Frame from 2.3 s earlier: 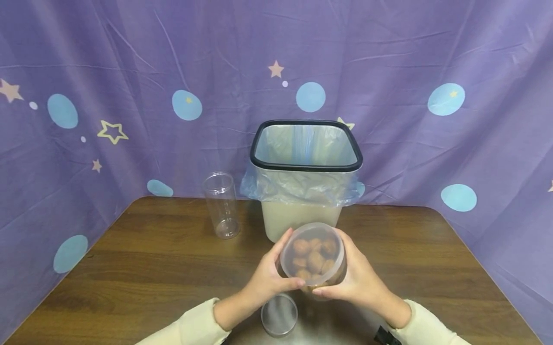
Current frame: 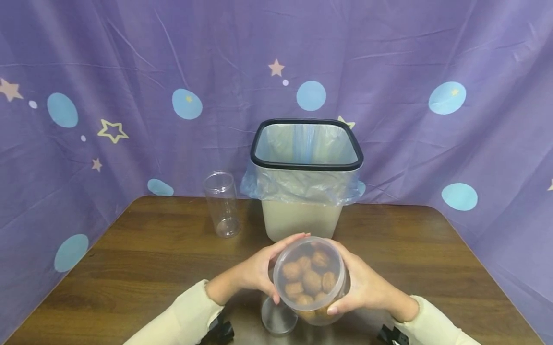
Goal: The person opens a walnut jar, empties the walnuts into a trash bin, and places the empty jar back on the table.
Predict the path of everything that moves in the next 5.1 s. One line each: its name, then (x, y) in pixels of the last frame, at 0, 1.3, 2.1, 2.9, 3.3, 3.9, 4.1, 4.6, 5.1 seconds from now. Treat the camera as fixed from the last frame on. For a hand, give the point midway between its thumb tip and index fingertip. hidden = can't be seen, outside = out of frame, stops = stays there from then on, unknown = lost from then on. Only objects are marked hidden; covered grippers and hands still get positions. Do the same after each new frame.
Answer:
wide clear plastic jar: (312, 284) (313, 262) (315, 258) (318, 256) (327, 256) (337, 254) (340, 253) (345, 253) (352, 251)
large translucent round lid: (309, 273) (312, 254) (313, 250) (308, 249) (293, 249) (263, 248) (255, 247) (244, 253) (245, 261)
pile of walnuts: (308, 279) (313, 260) (314, 256) (316, 254) (327, 257) (337, 255) (339, 254) (345, 252) (350, 250)
left hand: (286, 263) (291, 253) (291, 254) (285, 251) (272, 252) (244, 251) (237, 249) (228, 252) (229, 258)
right hand: (314, 274) (314, 259) (315, 256) (319, 257) (326, 258) (339, 256) (341, 255) (347, 254) (353, 252)

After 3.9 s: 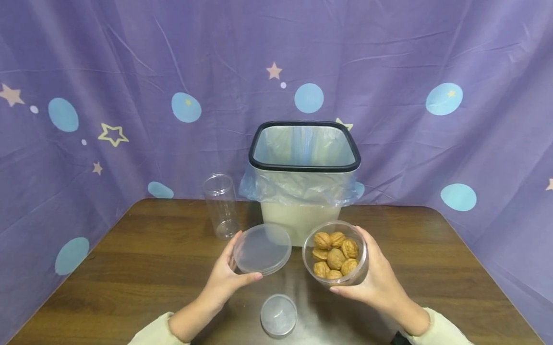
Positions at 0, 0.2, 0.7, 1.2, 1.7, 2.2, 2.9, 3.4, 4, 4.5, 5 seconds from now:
wide clear plastic jar: (335, 255) (338, 254) (344, 254) (350, 252) (363, 245) (379, 235) (390, 216) (397, 207) (404, 187) (406, 163) (400, 141)
large translucent round lid: (262, 249) (254, 249) (243, 255) (244, 263) (249, 268) stops
pile of walnuts: (335, 256) (338, 255) (343, 253) (348, 251) (360, 242) (375, 232) (388, 213) (394, 205) (401, 185) (404, 164) (398, 146)
left hand: (243, 252) (236, 251) (227, 254) (228, 260) (228, 262) (232, 255) (238, 218) (232, 187) (243, 151) (259, 137) (264, 135)
right hand: (337, 257) (339, 256) (345, 255) (351, 253) (364, 245) (380, 234) (392, 217) (399, 208) (406, 183) (407, 159) (403, 138)

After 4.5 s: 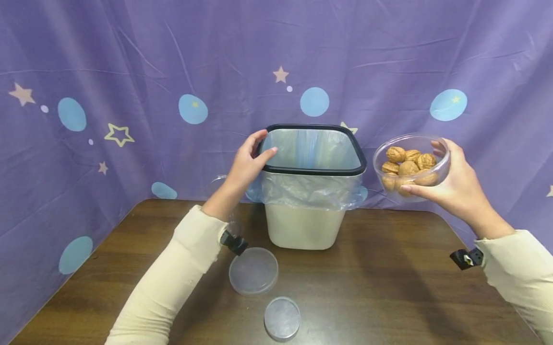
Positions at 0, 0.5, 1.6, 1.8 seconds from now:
wide clear plastic jar: (411, 168) (405, 145) (377, 120) (369, 119)
pile of walnuts: (409, 169) (403, 150) (375, 126) (369, 125)
right hand: (413, 164) (408, 142) (379, 117) (372, 117)

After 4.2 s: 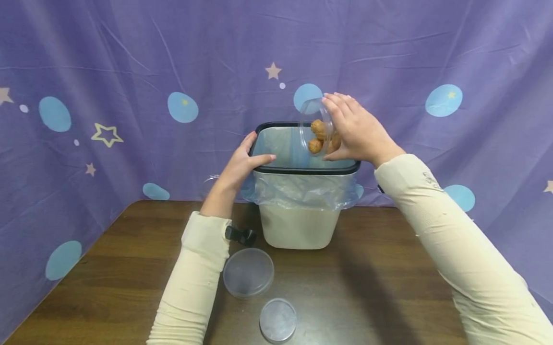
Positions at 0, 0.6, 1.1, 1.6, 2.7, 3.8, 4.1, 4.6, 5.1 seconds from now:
pile of walnuts: (323, 137) (323, 135) (318, 141) (312, 146) (317, 146) (325, 142) (328, 140) stops
right hand: (318, 131) (319, 131) (313, 134) (308, 139) (312, 140) (321, 133) (325, 131) (327, 131) (329, 130)

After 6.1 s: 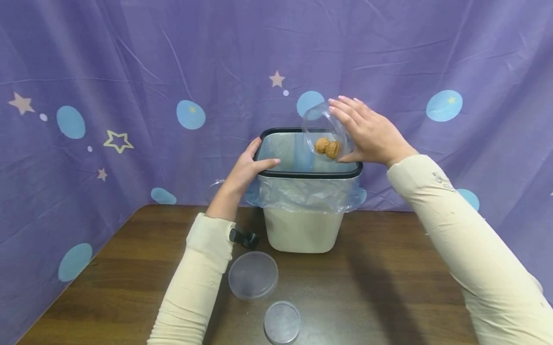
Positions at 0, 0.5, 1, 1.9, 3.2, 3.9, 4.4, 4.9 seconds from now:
wide clear plastic jar: (327, 131) (329, 129) (327, 131) (329, 125) (326, 127) (359, 115) (380, 126) (404, 152)
right hand: (329, 137) (327, 136) (328, 136) (325, 134) (327, 134) (362, 124) (382, 132) (405, 158)

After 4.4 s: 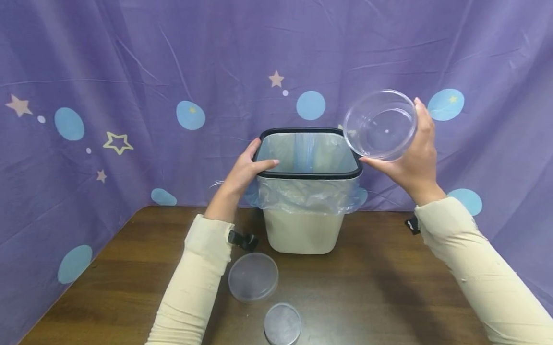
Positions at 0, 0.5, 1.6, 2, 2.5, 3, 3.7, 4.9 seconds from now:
wide clear plastic jar: (380, 126) (405, 152) (393, 220) (382, 239) (366, 258) (353, 273) (345, 284) (340, 285)
right hand: (382, 132) (406, 158) (395, 226) (386, 243) (372, 258) (358, 267) (348, 272) (345, 279)

